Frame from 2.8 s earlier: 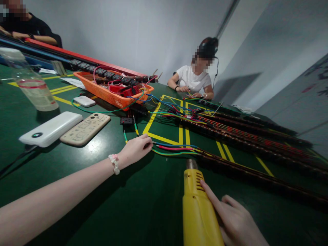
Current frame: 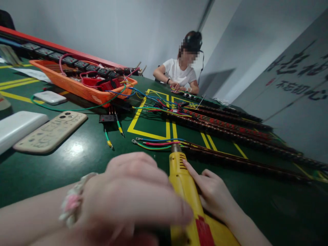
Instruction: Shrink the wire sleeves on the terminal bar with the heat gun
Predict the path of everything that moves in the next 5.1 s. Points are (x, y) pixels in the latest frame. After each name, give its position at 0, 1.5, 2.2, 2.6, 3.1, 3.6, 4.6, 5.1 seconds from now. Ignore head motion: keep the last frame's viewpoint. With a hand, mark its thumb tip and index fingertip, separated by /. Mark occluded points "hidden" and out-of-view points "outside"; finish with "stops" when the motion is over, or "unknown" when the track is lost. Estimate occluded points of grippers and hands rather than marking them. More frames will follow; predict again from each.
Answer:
yellow heat gun: (188, 198) (189, 200) (190, 198) (190, 199) (189, 200) (160, 201) (184, 199) (186, 199)
bundle of coloured sleeved wires: (156, 143) (162, 145) (163, 143) (163, 144) (163, 143) (166, 143) (164, 144) (163, 143)
left hand: (157, 216)/(172, 194) (147, 146)/(148, 144) (148, 141)/(150, 140) (150, 142)/(149, 144) (151, 138)/(148, 146) stops
right hand: (201, 185)/(187, 161) (205, 182)/(192, 158) (201, 183)/(191, 157) (199, 183)/(191, 157) (198, 184)/(190, 158) (173, 184)/(159, 156) (195, 182)/(186, 155) (198, 184)/(189, 157)

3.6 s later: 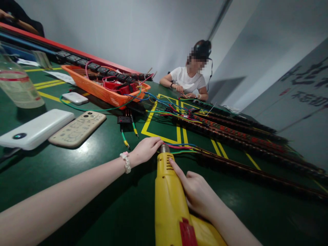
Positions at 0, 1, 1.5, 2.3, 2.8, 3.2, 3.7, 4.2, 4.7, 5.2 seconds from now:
yellow heat gun: (171, 204) (195, 204) (196, 205) (166, 202) (176, 205) (197, 209) (198, 209) (181, 206) (167, 207) (170, 205)
right hand: (184, 188)/(172, 159) (205, 188)/(197, 161) (208, 191)/(200, 163) (182, 189)/(168, 159) (191, 192)/(178, 162) (213, 195)/(203, 166) (213, 195)/(202, 166) (194, 192)/(182, 162) (183, 190)/(169, 161) (189, 192)/(172, 162)

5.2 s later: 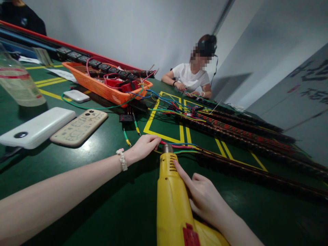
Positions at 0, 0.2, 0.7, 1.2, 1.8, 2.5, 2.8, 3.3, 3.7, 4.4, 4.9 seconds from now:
yellow heat gun: (173, 206) (185, 207) (203, 211) (200, 211) (185, 214) (170, 208) (176, 206) (200, 207) (202, 207) (173, 204) (156, 194)
left hand: (161, 139)/(156, 149) (161, 139)/(155, 149) (162, 139)/(156, 150) (162, 138)/(155, 149) (162, 138)/(156, 149) (162, 139)/(155, 148) (161, 139)/(155, 149) (161, 139)/(155, 149) (161, 138)/(155, 149) (159, 137)/(156, 145) (157, 136)/(155, 138)
right hand: (193, 193)/(176, 163) (202, 193)/(187, 164) (221, 197)/(209, 168) (214, 196)/(203, 167) (200, 196)/(187, 168) (181, 186)/(171, 162) (187, 188)/(176, 163) (211, 190)/(202, 164) (212, 190)/(204, 165) (187, 187)/(177, 158) (175, 183)/(164, 154)

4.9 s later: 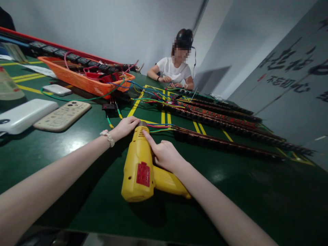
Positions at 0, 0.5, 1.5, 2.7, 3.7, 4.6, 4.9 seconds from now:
yellow heat gun: (139, 164) (158, 166) (142, 165) (169, 165) (152, 172) (165, 174) (147, 173)
left hand: (140, 120)/(140, 124) (142, 123)/(141, 126) (140, 124)/(140, 125) (140, 122)/(136, 127) (143, 122)/(135, 131) stops
right hand: (156, 154)/(145, 132) (170, 156)/(162, 135) (158, 154)/(147, 131) (183, 158)/(175, 135) (166, 160)/(155, 137) (177, 163)/(167, 140) (163, 161)/(151, 138)

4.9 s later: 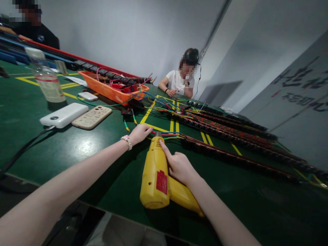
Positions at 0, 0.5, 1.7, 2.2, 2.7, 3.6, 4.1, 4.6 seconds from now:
yellow heat gun: (156, 174) (156, 173) (150, 171) (156, 172) (179, 174) (171, 169) (148, 156) (149, 155)
bundle of coloured sleeved wires: (166, 135) (167, 135) (166, 136) (166, 135) (163, 135) (158, 133) (164, 134) (165, 134)
left hand: (155, 127)/(148, 135) (154, 127)/(147, 135) (154, 126)/(147, 134) (154, 127)/(146, 134) (153, 127)/(147, 135) (148, 124)/(148, 124) (147, 121)/(149, 120) (150, 119)/(150, 119)
right hand: (171, 165)/(162, 143) (171, 164)/(161, 142) (166, 161)/(158, 139) (170, 163)/(161, 141) (189, 166)/(183, 145) (184, 161)/(176, 141) (162, 149)/(154, 129) (162, 149)/(154, 130)

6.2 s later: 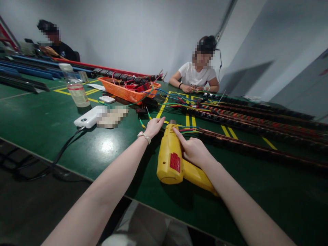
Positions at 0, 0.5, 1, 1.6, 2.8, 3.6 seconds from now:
yellow heat gun: (171, 155) (165, 154) (166, 155) (173, 159) (193, 159) (166, 157)
bundle of coloured sleeved wires: (186, 130) (185, 130) (184, 130) (184, 130) (176, 130) (182, 130)
right hand: (186, 148)/(176, 129) (179, 146)/(170, 127) (179, 148)/(171, 129) (186, 153)/(178, 133) (205, 154)/(199, 133) (179, 149)/(170, 129)

